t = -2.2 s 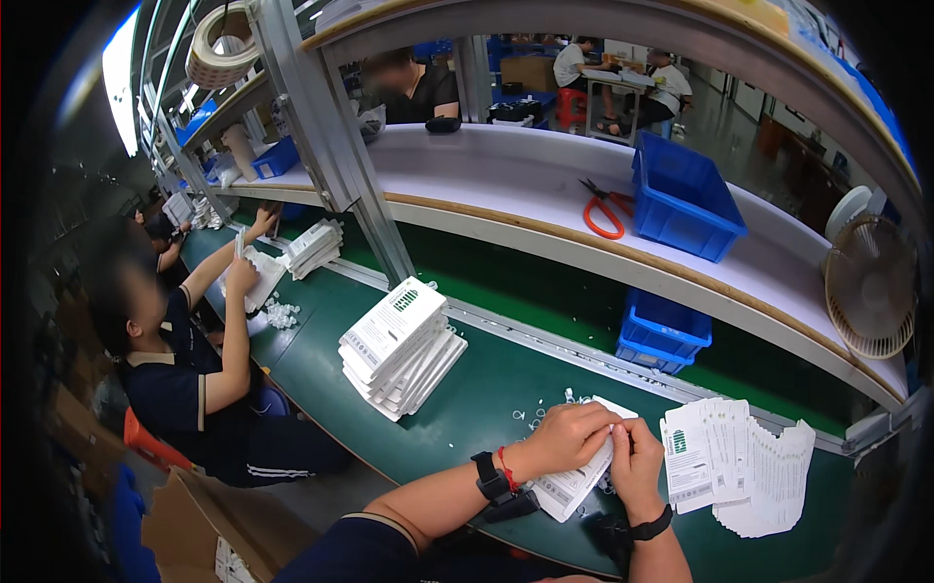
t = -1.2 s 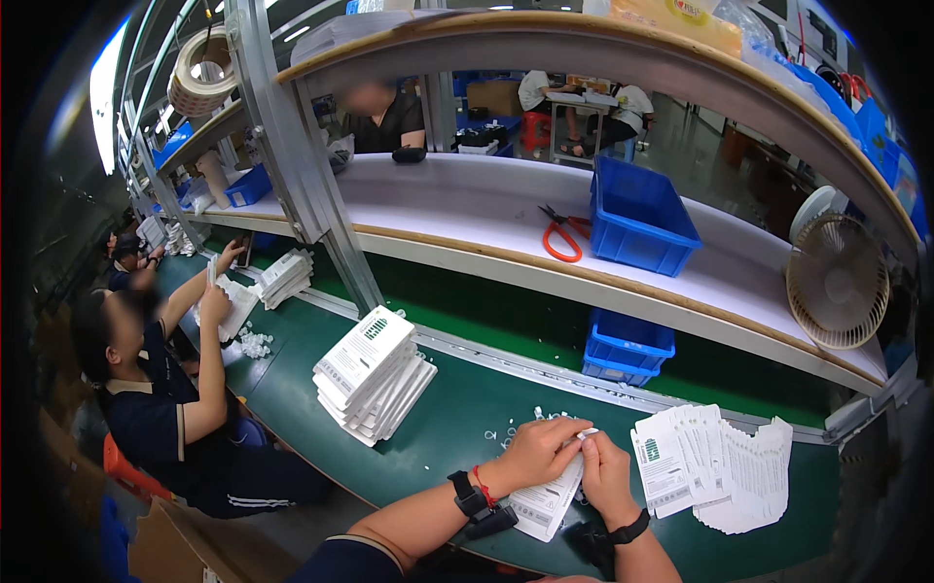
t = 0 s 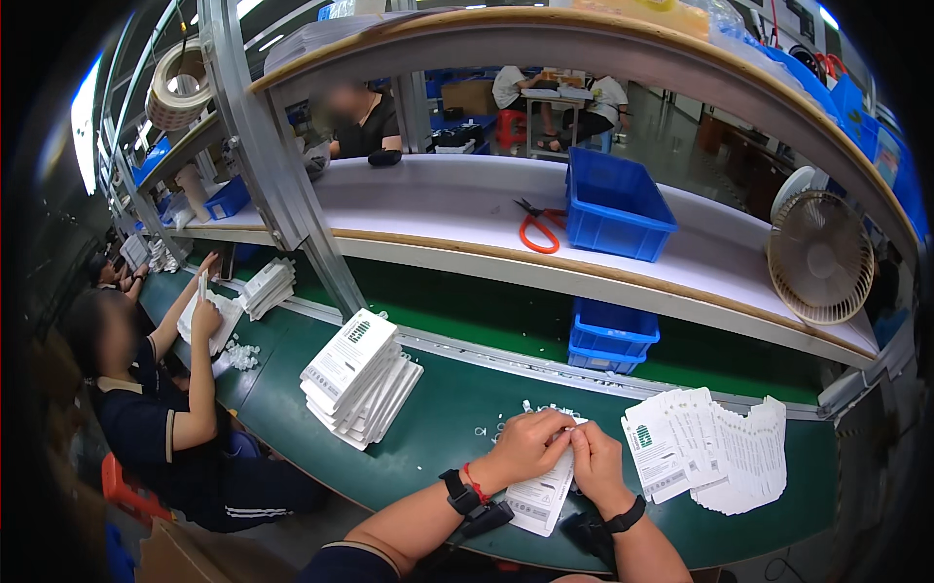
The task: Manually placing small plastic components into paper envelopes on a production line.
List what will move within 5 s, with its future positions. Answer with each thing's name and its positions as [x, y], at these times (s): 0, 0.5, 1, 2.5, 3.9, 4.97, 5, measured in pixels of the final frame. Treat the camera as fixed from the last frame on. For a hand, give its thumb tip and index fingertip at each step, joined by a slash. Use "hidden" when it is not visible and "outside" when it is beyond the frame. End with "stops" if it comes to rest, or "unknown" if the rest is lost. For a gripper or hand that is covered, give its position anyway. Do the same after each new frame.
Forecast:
small white plastic component: [575, 424] [577, 426] [579, 427] [537, 399] [567, 415] hidden hidden
thin stack of white printed paper envelopes: [546, 474] [546, 474] [546, 474] [546, 474] [568, 461] [562, 468] [562, 468]
left hand: [568, 435]/[572, 429] [569, 432]/[576, 426] [568, 430]/[577, 420] [539, 404]/[533, 397] [563, 420]/[562, 413] [569, 431]/[570, 423] [571, 432]/[571, 423]
right hand: [573, 432]/[571, 439] [577, 430]/[577, 431] [575, 431]/[580, 425] [554, 450]/[571, 434] [599, 423]/[603, 406] [575, 433]/[576, 427] [576, 433]/[577, 427]

